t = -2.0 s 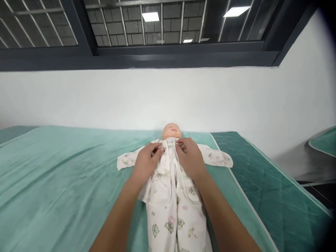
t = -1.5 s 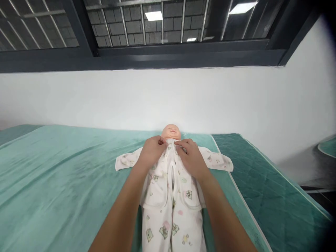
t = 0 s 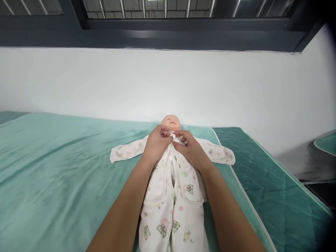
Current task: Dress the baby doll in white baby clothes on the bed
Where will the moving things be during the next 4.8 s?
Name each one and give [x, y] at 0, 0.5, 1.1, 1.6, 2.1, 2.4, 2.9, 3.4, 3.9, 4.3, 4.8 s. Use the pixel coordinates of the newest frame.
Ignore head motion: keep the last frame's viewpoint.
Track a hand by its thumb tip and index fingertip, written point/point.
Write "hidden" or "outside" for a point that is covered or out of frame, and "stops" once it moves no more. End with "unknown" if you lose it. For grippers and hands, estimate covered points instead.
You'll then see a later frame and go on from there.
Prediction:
left hand: [173, 137]/[170, 131] [170, 136]/[174, 131] [169, 136]/[175, 134] [168, 135]/[172, 134] [166, 135]/[173, 133] [168, 136]/[172, 140] [167, 136]/[173, 135] [167, 135]/[173, 137] [167, 146]/[170, 148] [169, 149]/[171, 150] [175, 147]/[176, 149]
right hand: [176, 143]/[173, 135] [177, 140]/[176, 136] [179, 139]/[174, 138] [178, 141]/[170, 137] [180, 140]/[174, 133] [181, 139]/[177, 136] [181, 138]/[176, 136] [181, 137]/[178, 133] [176, 149]/[179, 152] [178, 151]/[178, 151] [183, 148]/[180, 148]

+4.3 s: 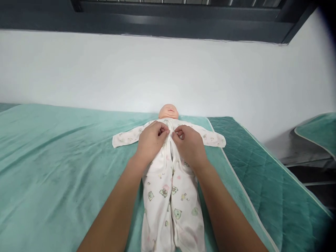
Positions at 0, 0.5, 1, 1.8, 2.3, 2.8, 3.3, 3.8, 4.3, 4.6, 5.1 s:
left hand: [167, 131]/[168, 132] [173, 129]/[173, 131] [172, 130]/[172, 131] [173, 132]/[172, 131] [170, 132]/[171, 130] [170, 132]/[173, 135] [168, 138]/[167, 142] [168, 149]/[167, 147] [174, 145]/[171, 147] [179, 145]/[175, 147] [175, 143]/[173, 144]
right hand: [175, 133]/[175, 134] [179, 130]/[177, 131] [174, 132]/[174, 130] [173, 137]/[173, 134] [174, 135]/[174, 131] [178, 134]/[176, 136] [175, 144]/[186, 149] [181, 144]/[186, 152] [176, 139]/[179, 146] [175, 139]/[178, 146] [177, 137]/[178, 147]

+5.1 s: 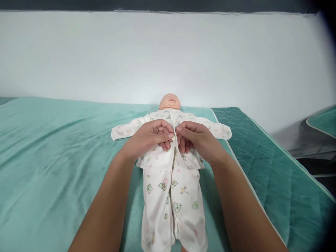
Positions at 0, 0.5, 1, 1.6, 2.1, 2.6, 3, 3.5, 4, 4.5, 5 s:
left hand: [175, 135]/[173, 135] [178, 138]/[173, 135] [174, 142]/[170, 134] [173, 145]/[169, 150] [166, 128]/[169, 128] [172, 122]/[175, 111] [169, 121]/[173, 112] [167, 122]/[172, 113] [167, 122]/[173, 107] [166, 122]/[173, 115] [165, 121]/[171, 116]
right hand: [177, 127]/[178, 139] [177, 126]/[178, 136] [176, 127]/[177, 137] [178, 127]/[180, 138] [185, 121]/[183, 129] [183, 121]/[181, 115] [173, 124]/[171, 114] stops

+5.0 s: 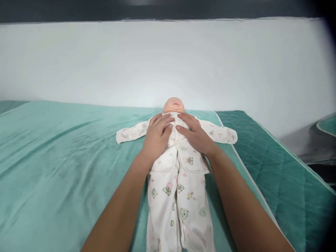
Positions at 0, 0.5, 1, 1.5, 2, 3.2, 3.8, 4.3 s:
left hand: [170, 125]/[176, 119] [155, 124]/[158, 118] [123, 146]/[116, 131] [120, 144]/[122, 131] [113, 146]/[110, 130] [121, 138]/[116, 130] [118, 139]/[115, 133] [119, 139]/[120, 137]
right hand: [178, 127]/[177, 116] [200, 121]/[197, 114] [226, 148]/[229, 137] [227, 147]/[229, 138] [230, 148]/[240, 134] [233, 143]/[236, 132] [230, 138]/[227, 132] [231, 138]/[240, 125]

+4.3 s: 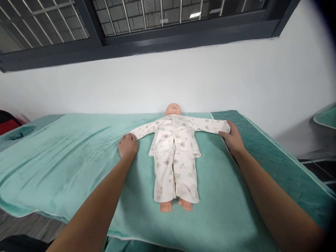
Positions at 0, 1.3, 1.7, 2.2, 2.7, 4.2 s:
right hand: [220, 131]/[227, 121] [151, 156]/[150, 156] [154, 166]/[151, 169] [189, 154]/[185, 147] [179, 155]/[175, 154] [175, 154]/[170, 154]

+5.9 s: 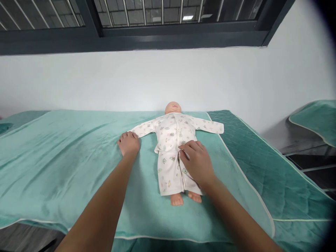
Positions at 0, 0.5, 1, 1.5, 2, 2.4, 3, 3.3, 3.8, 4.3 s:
white printed baby pants: [178, 172] [178, 172] [176, 173] [180, 171] [181, 170] [186, 169] [184, 171] [183, 170] [185, 170] [184, 173]
left hand: [133, 134]/[133, 134] [133, 134]/[133, 134] [133, 134]/[133, 135] [143, 146]/[143, 140] [161, 165]/[164, 161] [191, 196]/[196, 189] [183, 199]/[188, 197] [187, 198]/[190, 191] [191, 195]/[195, 196] [167, 205]/[167, 190]
right hand: [183, 150]/[179, 149] [164, 153]/[161, 150] [163, 163]/[160, 167] [206, 194]/[203, 175] [202, 189]/[200, 187] [216, 189]/[214, 188] [212, 201]/[211, 201] [208, 201]/[206, 196] [208, 199]/[210, 195] [203, 207]/[202, 188]

